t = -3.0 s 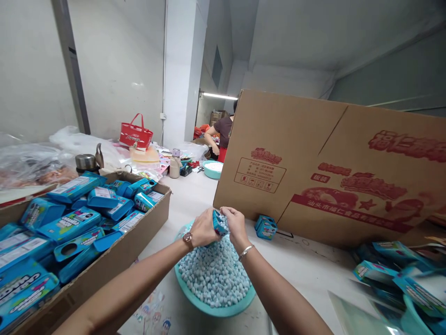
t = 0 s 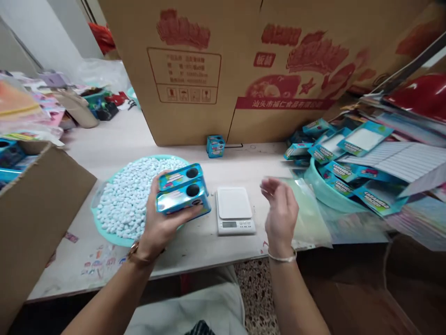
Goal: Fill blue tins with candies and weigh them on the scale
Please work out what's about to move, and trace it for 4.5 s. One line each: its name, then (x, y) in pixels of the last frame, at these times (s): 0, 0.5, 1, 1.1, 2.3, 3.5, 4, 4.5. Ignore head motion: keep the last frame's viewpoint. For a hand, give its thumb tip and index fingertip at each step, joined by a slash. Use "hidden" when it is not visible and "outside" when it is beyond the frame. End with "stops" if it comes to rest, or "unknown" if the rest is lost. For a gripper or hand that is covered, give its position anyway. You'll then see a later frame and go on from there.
blue candy tin: (180, 179) (217, 226) (234, 200) (237, 197) stops
blue candy tin: (183, 200) (223, 241) (236, 202) (238, 198) (193, 234) stops
handful of pale blue candies: hidden hidden hidden hidden hidden (158, 173) (192, 172) (230, 172)
left hand: (202, 207)/(175, 173) (230, 251)/(214, 213) (243, 212)/(232, 188) (244, 210)/(235, 187) (200, 244)/(191, 225) (146, 259)/(141, 241) unknown
right hand: (276, 189)/(266, 183) (216, 186)/(215, 179) (219, 172)/(218, 174) (232, 164)/(230, 167) (249, 188)/(247, 185) (155, 155)/(149, 161) unknown

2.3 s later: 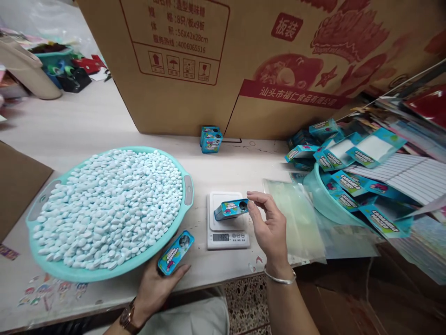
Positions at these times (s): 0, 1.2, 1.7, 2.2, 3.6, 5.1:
blue candy tin: (231, 209) (231, 209) (231, 209) (231, 209) (243, 199) (241, 202)
handful of pale blue candies: hidden (128, 176) (177, 179) (230, 183) (263, 192) (291, 209)
left hand: (184, 264)/(174, 238) (102, 305)/(95, 277) unknown
right hand: (252, 205)/(249, 200) (124, 150)/(114, 159) unknown

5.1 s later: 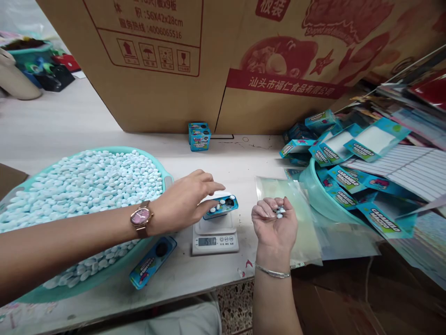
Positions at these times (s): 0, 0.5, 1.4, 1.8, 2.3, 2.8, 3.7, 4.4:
blue candy tin: (220, 207) (224, 207) (222, 208) (223, 208) (209, 159) (198, 149) stops
blue candy tin: (153, 262) (153, 262) (153, 262) (153, 262) (153, 262) (153, 262) (159, 257) (210, 213)
handful of pale blue candies: (279, 211) (273, 209) (261, 206) (266, 209) (269, 212) (259, 209) hidden hidden
left hand: (219, 201)/(226, 191) (224, 203)/(231, 202) (229, 203)/(238, 204) (237, 208)/(235, 202) (208, 164)/(209, 158) (195, 182)/(192, 144) (151, 273)/(170, 249) (205, 223)/(223, 201)
right hand: (283, 199)/(283, 207) (277, 197)/(276, 204) (263, 192)/(262, 200) (269, 196)/(266, 204) (271, 202)/(270, 209) (260, 195)/(260, 203) (65, 203)/(84, 189) (203, 87)/(193, 88)

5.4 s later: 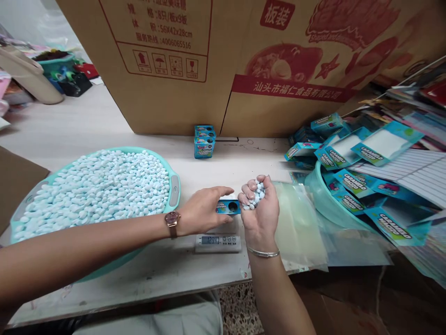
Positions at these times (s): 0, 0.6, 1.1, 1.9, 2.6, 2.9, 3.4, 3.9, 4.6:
handful of pale blue candies: (256, 195) (244, 199) (247, 194) (276, 198) (270, 197) (261, 196) (257, 198) (263, 199) (277, 232)
left hand: (232, 218)/(235, 191) (236, 215)/(240, 203) (235, 215)/(239, 205) (217, 196)/(225, 193) (228, 203)/(231, 203) (235, 205)/(236, 205) (222, 198)/(227, 197) (221, 199)/(228, 197) (234, 204)/(239, 202)
right hand: (266, 175)/(262, 181) (259, 181)/(252, 186) (257, 181)/(249, 188) (278, 189)/(278, 194) (275, 189)/(274, 195) (270, 186)/(264, 194) (267, 189)/(261, 200) (269, 188)/(263, 201) (282, 223)/(279, 232)

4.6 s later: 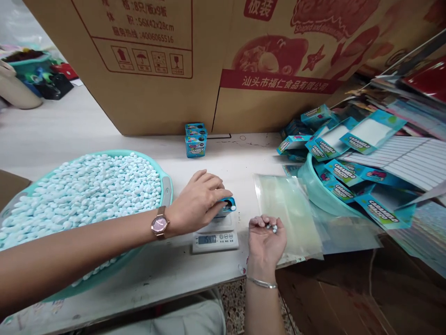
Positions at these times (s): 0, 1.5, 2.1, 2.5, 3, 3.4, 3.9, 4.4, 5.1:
blue candy tin: (223, 207) (216, 210) (222, 207) (219, 203) (200, 147) (190, 159) stops
left hand: (227, 202)/(233, 199) (207, 195)/(211, 191) (225, 219)/(229, 197) (219, 210)/(224, 200) (200, 156)/(203, 145) (107, 216)/(96, 158) unknown
right hand: (277, 218)/(274, 226) (223, 230)/(220, 225) (227, 231)/(221, 227) (232, 204)/(228, 198) (245, 209)/(241, 209) unknown

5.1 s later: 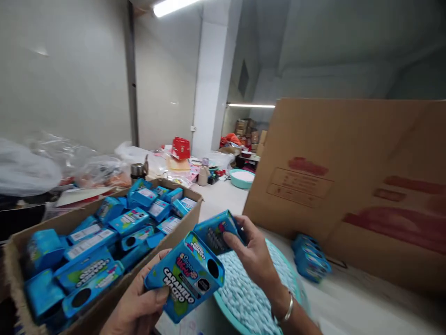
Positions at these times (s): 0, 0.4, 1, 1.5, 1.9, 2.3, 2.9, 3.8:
blue candy tin: (185, 277) outside (199, 263) (222, 239) (238, 247) (247, 251) (251, 242) (255, 243)
blue candy tin: (219, 234) outside (201, 243) (222, 231) (239, 240) (247, 242) (252, 233) (257, 233)
left hand: (166, 281)/(171, 247) outside/(257, 319) (210, 266)/(193, 243) (216, 241)/(227, 230) (231, 252)/(242, 238) (240, 256)/(248, 237) (249, 250)/(247, 227) (258, 251)/(253, 227)
right hand: (227, 232)/(227, 220) outside (249, 239)/(244, 225) (241, 236)/(233, 233) (250, 237)/(244, 238) (257, 231)/(253, 234) (264, 218)/(264, 219) (266, 220)/(265, 220)

